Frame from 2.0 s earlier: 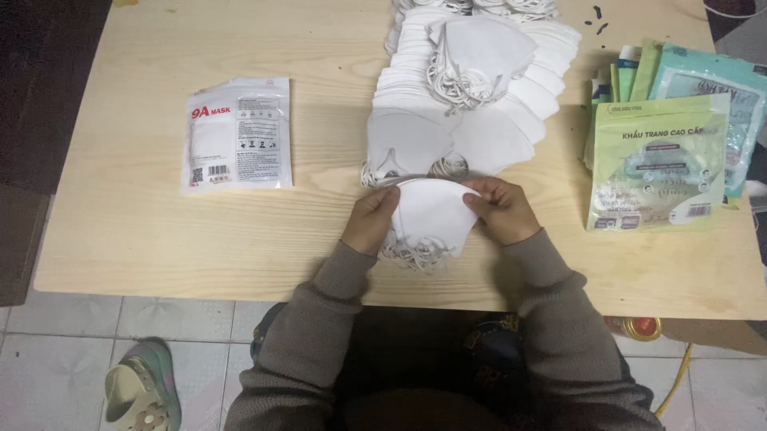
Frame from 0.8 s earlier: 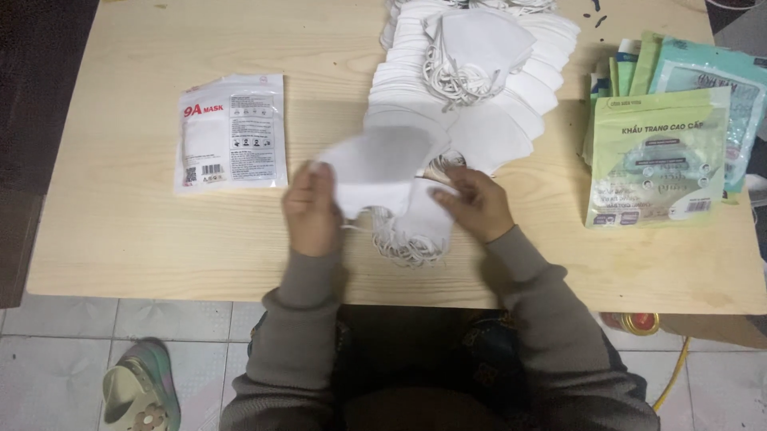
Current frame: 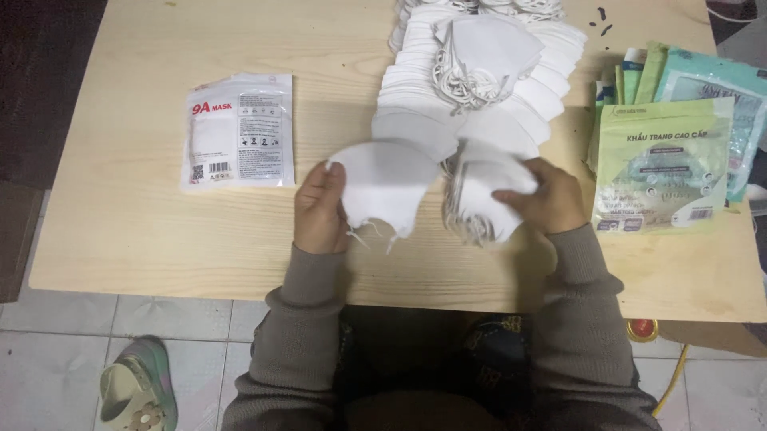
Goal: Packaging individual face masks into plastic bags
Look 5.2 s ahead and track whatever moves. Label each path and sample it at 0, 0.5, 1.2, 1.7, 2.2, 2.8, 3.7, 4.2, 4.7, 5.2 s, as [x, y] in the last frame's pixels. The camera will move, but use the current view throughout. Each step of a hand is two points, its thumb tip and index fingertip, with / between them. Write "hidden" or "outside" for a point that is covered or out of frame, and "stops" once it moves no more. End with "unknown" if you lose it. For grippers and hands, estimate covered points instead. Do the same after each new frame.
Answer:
stack of white face masks: [381, 188] [423, 205] [418, 209] [433, 223] [436, 219] [423, 215] [335, 168] [320, 163] [406, 205] [338, 168]
bunch of white face masks: [489, 196] [494, 170] [505, 159] [505, 159] [505, 159] hidden hidden hidden hidden hidden
white face mask: hidden hidden [470, 209] [443, 224] hidden hidden hidden hidden hidden hidden
white face mask: hidden hidden hidden hidden [497, 164] [497, 183] hidden hidden hidden hidden
white face mask: hidden hidden hidden hidden hidden [410, 144] [410, 144] [439, 152] [414, 203] hidden
left hand: [335, 165]/[347, 155] [388, 182]/[401, 182] [395, 185]/[405, 182] [411, 193]/[421, 187] [410, 193]/[417, 184] [401, 188]/[409, 182] [295, 161]/[297, 145] [279, 159]/[279, 144] [367, 175]/[378, 165] [305, 161]/[305, 140]
right hand: [491, 196]/[513, 165] [497, 162]/[520, 134] [474, 184]/[479, 176] [444, 205]/[447, 200] [505, 173]/[536, 143] [535, 158]/[542, 157] [419, 155]/[433, 120] [474, 135]/[483, 132] [439, 182]/[446, 177] [422, 150]/[435, 120]

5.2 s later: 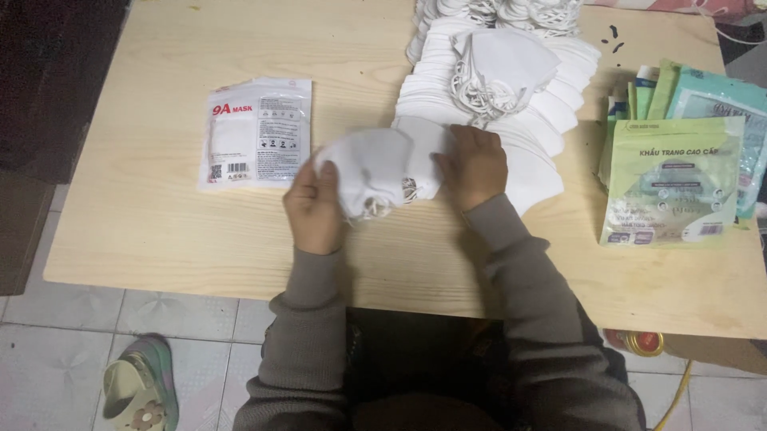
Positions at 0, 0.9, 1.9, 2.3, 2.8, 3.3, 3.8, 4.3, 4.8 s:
stack of white face masks: [362, 171] [387, 194] [432, 223] [429, 220] [435, 228] [444, 231] stops
white face mask: [422, 150] [448, 206] hidden hidden hidden hidden hidden hidden hidden
left hand: [332, 163]/[331, 143] [370, 175]/[375, 158] [410, 192]/[416, 177] [403, 188]/[408, 175] [414, 193]/[418, 180] [419, 193]/[426, 181] [416, 193]/[427, 185] [420, 202]/[422, 176] [419, 204]/[431, 197]
right hand: [439, 157]/[453, 128] [470, 177]/[474, 171] [464, 183]/[468, 179] [466, 196]/[484, 167] [447, 205]/[457, 186] [452, 203]/[451, 197] [454, 200]/[453, 198] [501, 171]/[506, 158] [538, 171]/[547, 168]

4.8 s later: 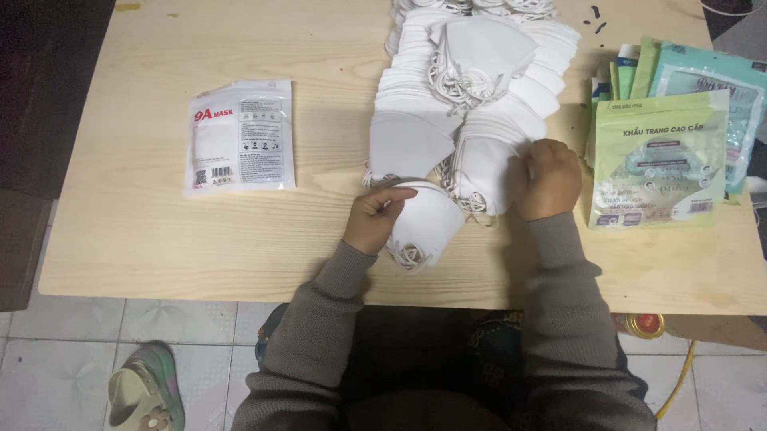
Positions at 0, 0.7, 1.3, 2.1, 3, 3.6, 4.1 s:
stack of white face masks: [425, 221] [424, 222] [303, 159] [311, 160] [419, 212] [429, 214] [426, 218]
white face mask: [489, 168] [429, 217] hidden hidden hidden hidden hidden
white face mask: hidden [403, 146] [403, 146] [403, 146] [429, 209] hidden hidden
left hand: [402, 199]/[413, 192] [397, 190]/[403, 188] [252, 158]/[259, 151] [262, 159]/[268, 153] [378, 181]/[390, 182] [396, 185]/[406, 187] [399, 188]/[403, 186]
right hand: [520, 159]/[529, 155] [449, 196]/[455, 192] [418, 163]/[430, 134] [418, 160]/[425, 139] [449, 187]/[459, 184] [503, 168]/[522, 148] [508, 176]/[525, 157]

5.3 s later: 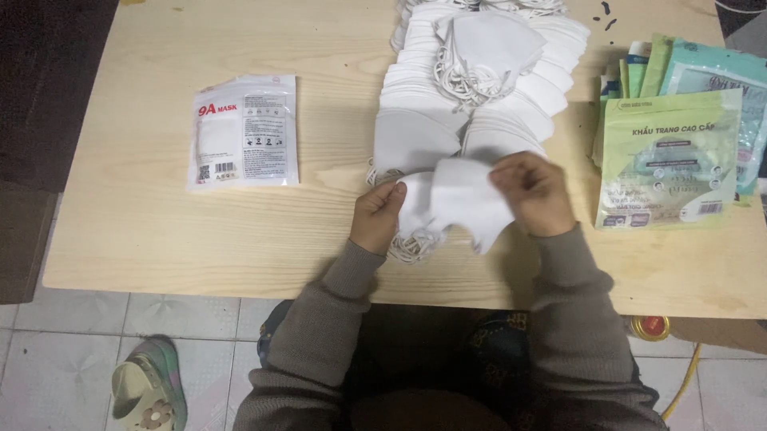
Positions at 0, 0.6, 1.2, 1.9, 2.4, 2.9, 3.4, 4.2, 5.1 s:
stack of white face masks: [416, 213] [433, 218] [434, 215] stops
white face mask: [470, 201] [439, 214] hidden hidden hidden hidden hidden hidden hidden
white face mask: hidden [505, 153] [492, 162] [439, 213] hidden hidden hidden hidden hidden
white face mask: hidden hidden hidden [499, 153] [499, 153] [502, 151] [447, 212] hidden hidden
white face mask: hidden hidden hidden hidden hidden hidden [499, 152] [499, 152] [462, 199]
left hand: [396, 180]/[407, 180] [410, 186]/[417, 184] stops
right hand: [494, 175]/[493, 169] [455, 187]/[456, 178] [519, 154]/[530, 149] [453, 190]/[460, 185] [504, 173]/[528, 146] [538, 148]/[549, 150] [465, 192]/[470, 188] [508, 169]/[531, 146] [460, 183]/[469, 177]

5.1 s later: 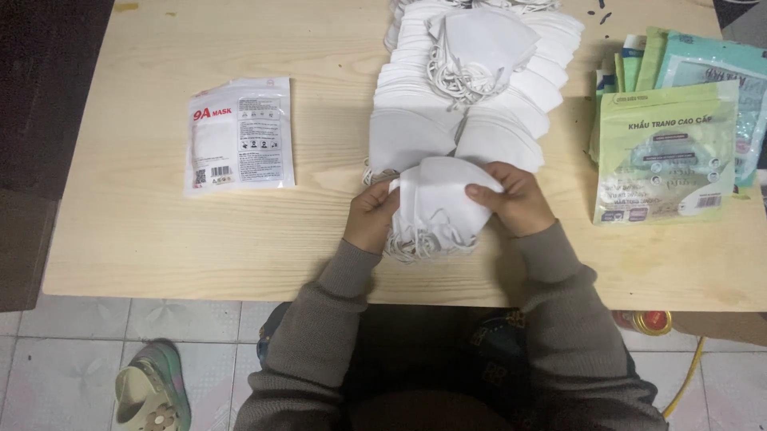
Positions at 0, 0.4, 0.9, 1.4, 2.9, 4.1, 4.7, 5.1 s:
stack of white face masks: [431, 211] [432, 212] [418, 219] [431, 215] [433, 210] [431, 211] [428, 217] [354, 172]
white face mask: [455, 198] [447, 202] [467, 177] [438, 209] hidden hidden hidden hidden
left hand: [403, 185]/[408, 182] [392, 180]/[403, 178] [395, 197]/[383, 167] [394, 188]/[386, 165] [393, 194]/[385, 170] [387, 188]/[377, 169] [401, 195]/[379, 169] [315, 165]/[298, 130]
right hand: [453, 182]/[463, 175] [449, 189]/[459, 185] [490, 162]/[492, 160] [446, 188]/[449, 189] [466, 181]/[464, 174] [488, 176]/[475, 179] [457, 186]/[451, 200] [438, 195]/[445, 176]

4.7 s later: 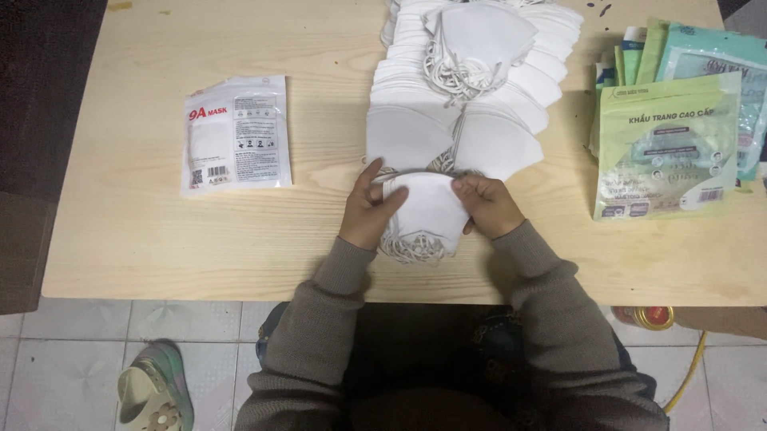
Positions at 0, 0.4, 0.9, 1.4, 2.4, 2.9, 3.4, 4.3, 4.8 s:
stack of white face masks: [425, 214] [349, 170] [347, 172] [422, 202] [410, 196] [414, 193] [415, 193] [415, 182] [430, 204]
bunch of white face masks: hidden [419, 212] [419, 213] [487, 158] [496, 139] [496, 139] [496, 139] hidden hidden
white face mask: hidden hidden hidden hidden [461, 185] [458, 214] [422, 189] hidden hidden
white face mask: hidden hidden hidden hidden hidden hidden [497, 139] [503, 151] [439, 204]
left hand: [399, 193]/[376, 167] [310, 164]/[292, 129] [305, 167]/[290, 134] [392, 181]/[391, 158] [391, 177]/[397, 163] [371, 156]/[391, 160] [391, 165]/[394, 162] [383, 155]/[388, 147] [387, 166]/[398, 159]
right hand: [455, 183]/[449, 197] [436, 192]/[443, 173] [424, 211]/[428, 180] [498, 156]/[523, 126] [481, 168]/[491, 157] [459, 185]/[467, 176] [450, 166]/[456, 159] [520, 150]/[532, 148] [441, 183]/[447, 181]

